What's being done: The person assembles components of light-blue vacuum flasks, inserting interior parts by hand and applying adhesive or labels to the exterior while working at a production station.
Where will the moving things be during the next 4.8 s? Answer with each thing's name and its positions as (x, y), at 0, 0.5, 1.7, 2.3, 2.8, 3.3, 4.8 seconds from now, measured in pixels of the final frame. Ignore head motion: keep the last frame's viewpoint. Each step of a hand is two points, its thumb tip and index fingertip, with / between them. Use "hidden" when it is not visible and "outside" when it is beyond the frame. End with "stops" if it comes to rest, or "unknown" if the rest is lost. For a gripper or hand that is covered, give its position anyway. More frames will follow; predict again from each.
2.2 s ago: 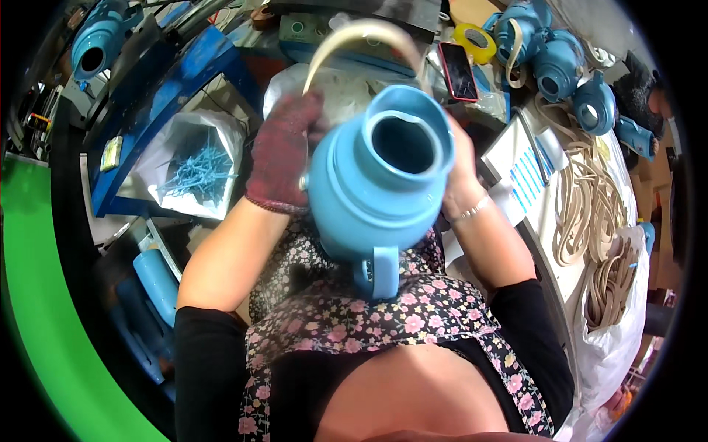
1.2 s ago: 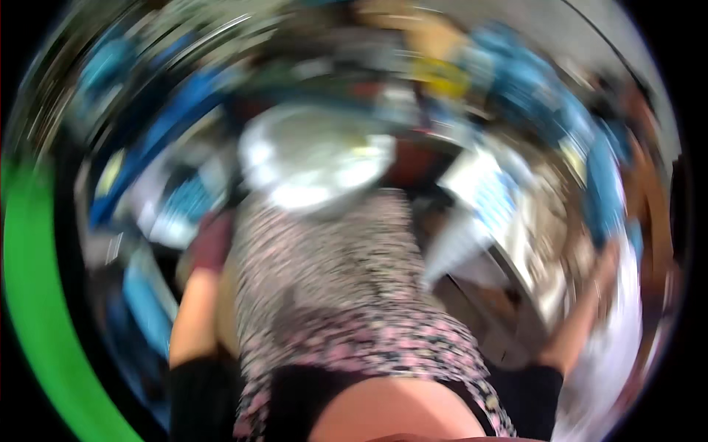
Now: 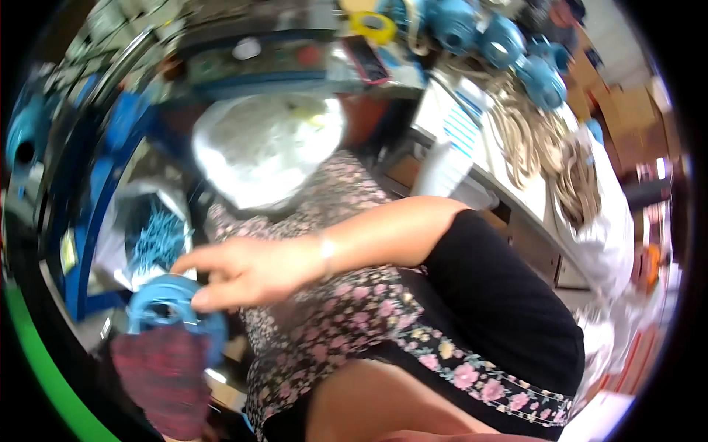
light-blue flask shell: (177, 315) (185, 280) (169, 209) (153, 338) (245, 321) (245, 320) (165, 234)
yellow-handled knife: (304, 114) (304, 114) (304, 114) (294, 111) (229, 244) (248, 239) (210, 223)
left hand: (182, 336)/(169, 333) (218, 286)/(196, 256) (186, 341)/(154, 300) (145, 354)/(129, 351) (188, 339)/(177, 314) (198, 336)/(193, 318) (157, 283)/(139, 269)
right hand: (215, 295)/(193, 269) (407, 173)/(406, 155) (280, 152)/(284, 156) (306, 125)/(302, 122) (265, 211)/(246, 205) (281, 224)/(257, 228) (249, 200)/(232, 200)

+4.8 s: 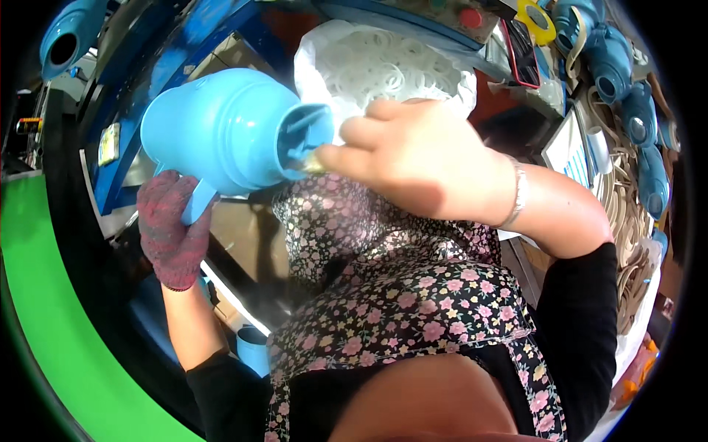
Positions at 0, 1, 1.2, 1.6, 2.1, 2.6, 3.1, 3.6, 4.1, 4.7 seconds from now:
light-blue flask shell: (230, 133) (237, 160) (469, 248) (526, 256) (498, 232) (539, 237) (563, 261) (530, 282) (393, 119) outside
light-blue flask shell: (72, 33) (72, 33) (72, 33) (72, 33) (72, 33) (72, 33) (72, 33) (72, 33) (72, 33) (22, 142)
yellow-handled knife: (310, 164) (419, 88) (430, 82) stops
translucent white sealing ring: hidden (424, 51) (478, 115) (577, 161) (478, 24) (533, 242) (533, 254) hidden hidden hidden
left hand: (208, 202)/(190, 184) (204, 274)/(162, 228) (388, 304)/(386, 243) (487, 304)/(534, 212) (447, 265)/(510, 216) (492, 276)/(557, 222) (512, 313)/(551, 294) (517, 320)/(540, 273) (219, 146)/(217, 104) (57, 212)/(47, 198)
right hand: (374, 155)/(351, 146) (434, 67)/(440, 66) (487, 140)/(500, 126) (610, 183)/(595, 107) (488, 51)/(485, 32) (564, 274)/(565, 270) (554, 287)/(553, 272) (532, 283)/(546, 250) (525, 215)/(552, 137) outside

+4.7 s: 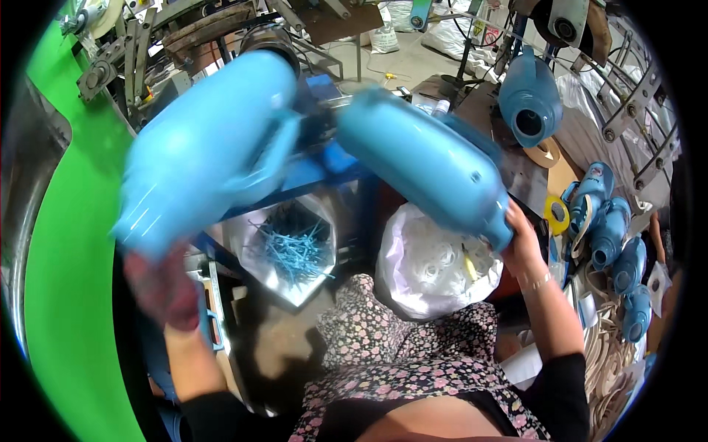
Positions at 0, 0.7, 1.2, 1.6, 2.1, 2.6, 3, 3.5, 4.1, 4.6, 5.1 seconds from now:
light-blue flask shell: (426, 166) (265, 68) (359, 134) stops
light-blue flask shell: (205, 149) (226, 322) (514, 299) (562, 293) (538, 178) (526, 94) (526, 94) (526, 94) hidden hidden hidden
light-blue flask shell: (529, 97) (529, 97) (529, 97) (523, 89) (396, 292) (413, 322) (434, 326) (480, 350) (483, 348) (496, 345) (474, 328)
beige arched flask handle: hidden hidden hidden hidden hidden hidden hidden (604, 378) (569, 200) (501, 235) (520, 229)
left hand: (188, 231)/(180, 209) (164, 352)/(151, 336) (405, 267)/(422, 194) (524, 122)/(495, 107) (261, 341)/(272, 315) (332, 312)/(335, 293) (426, 325)/(416, 303) (447, 370)/(467, 354) (554, 270)/(565, 226) (445, 283)/(439, 269) (469, 280)/(467, 262)
right hand: (507, 208)/(493, 189) (282, 76)/(286, 89) (612, 311)/(629, 238) (551, 379)/(543, 352) (536, 254)/(519, 242) (512, 134)/(484, 134) (594, 353)/(597, 351) (624, 350)/(623, 352) (526, 299)/(515, 279) (495, 298)/(492, 292) (533, 288)/(516, 273)

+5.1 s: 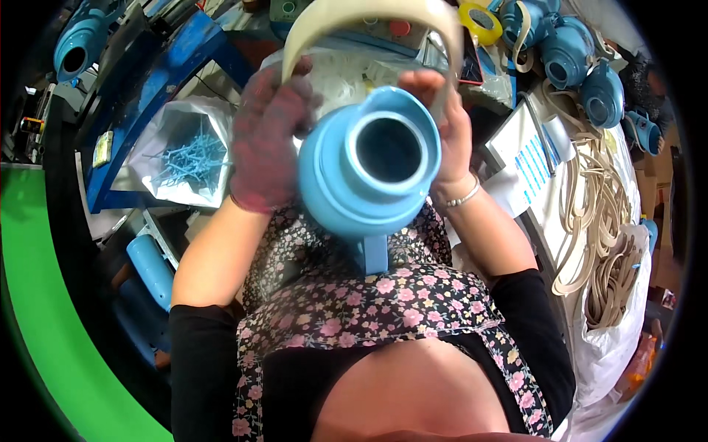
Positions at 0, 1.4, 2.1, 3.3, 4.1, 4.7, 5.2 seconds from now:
light-blue flask shell: (368, 166) (628, 164) stops
light-blue flask shell: hidden (227, 373) (175, 232) (228, 258) (207, 209) (215, 191) (180, 158)
yellow-handled knife: (371, 84) (371, 84) (371, 84) (294, 143) (328, 178) (334, 167) (325, 143)
left hand: (299, 94)/(303, 76) (244, 339)/(237, 335) (214, 295)/(221, 277) (176, 258)/(179, 231) (220, 251)/(206, 242) (207, 241)/(194, 223) (171, 209)/(157, 194)
right hand: (447, 93)/(414, 79) (447, 122)/(450, 118) (242, 268)/(221, 256) (327, 130)/(312, 118) (349, 182)/(339, 162) (356, 179)/(341, 159) (344, 155)/(329, 135)

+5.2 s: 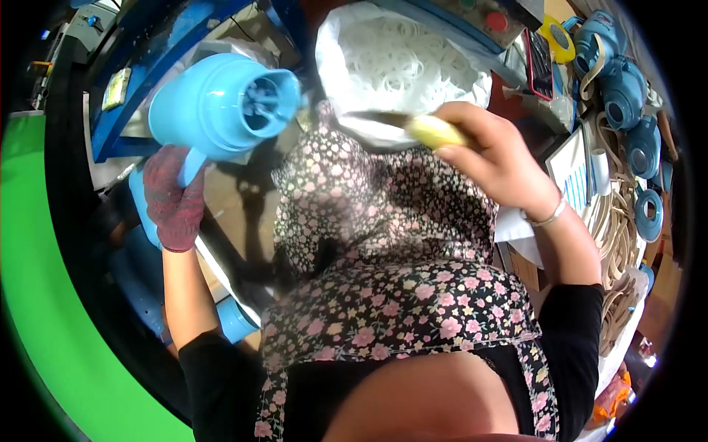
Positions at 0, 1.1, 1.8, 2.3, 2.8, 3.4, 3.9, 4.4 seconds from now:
light-blue flask shell: (221, 107) (110, 122) (501, 245) (502, 238) (441, 298) (450, 129) (517, 146) (408, 104)
yellow-handled knife: (420, 127) (456, 69) stops
translucent white sealing ring: hidden hidden (606, 196) (514, 263) hidden hidden hidden hidden
small blue-and-white label: hidden hidden hidden hidden hidden (558, 210) (580, 216) (375, 33)
left hand: (202, 168)/(188, 149) (61, 239)/(56, 221) (467, 321)/(569, 229) (474, 296)/(526, 251) (448, 296)/(514, 268) (418, 175)/(449, 155) (507, 281)/(513, 275) (461, 221)/(481, 198)
right hand: (443, 148)/(430, 120) (397, 99)/(408, 93) (643, 221)/(639, 127) (545, 294)/(548, 284) (528, 292)/(533, 268) (553, 213)/(562, 210) (583, 221)/(612, 195) (486, 182)/(505, 99)

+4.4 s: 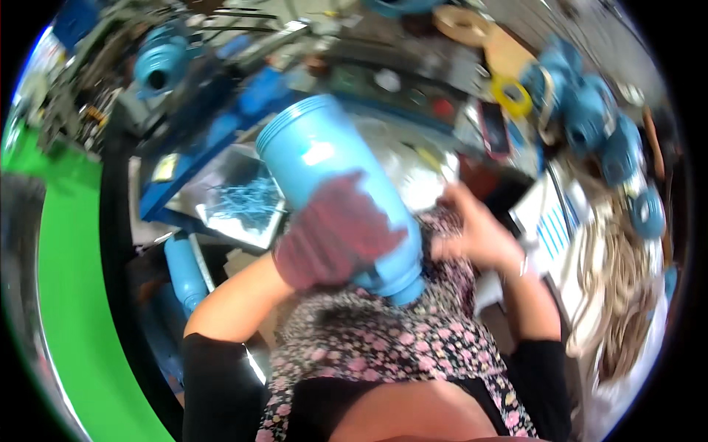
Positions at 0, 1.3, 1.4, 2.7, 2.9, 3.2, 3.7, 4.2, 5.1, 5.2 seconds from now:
light-blue flask shell: (163, 57) (171, 236) (169, 230) (463, 51) outside outside outside outside hidden hidden
light-blue flask shell: outside outside outside (262, 199) (292, 257) (304, 236) (293, 223) (411, 269) (381, 234) (389, 243)
light-blue flask shell: (337, 193) (165, 59) (163, 59) (123, 107) stops
beige arched flask handle: hidden hidden hidden hidden hidden hidden hidden (592, 276) (415, 101) (411, 100)
left hand: (393, 268)/(408, 250) (144, 320)/(138, 315) (141, 314)/(135, 308) (198, 233)/(198, 207) (187, 285)/(186, 257) (156, 241)/(155, 230) (214, 192)/(207, 174) (374, 290)/(378, 275) (342, 163)/(351, 149) (343, 169)/(352, 152)
right hand: (426, 240)/(437, 172) (158, 70)/(174, 66) (153, 76)/(177, 63) (489, 153)/(484, 127) (359, 38)/(354, 37) outside (579, 300)/(594, 298) (607, 254)/(610, 260) (427, 157)/(422, 157) (427, 157)/(423, 158)

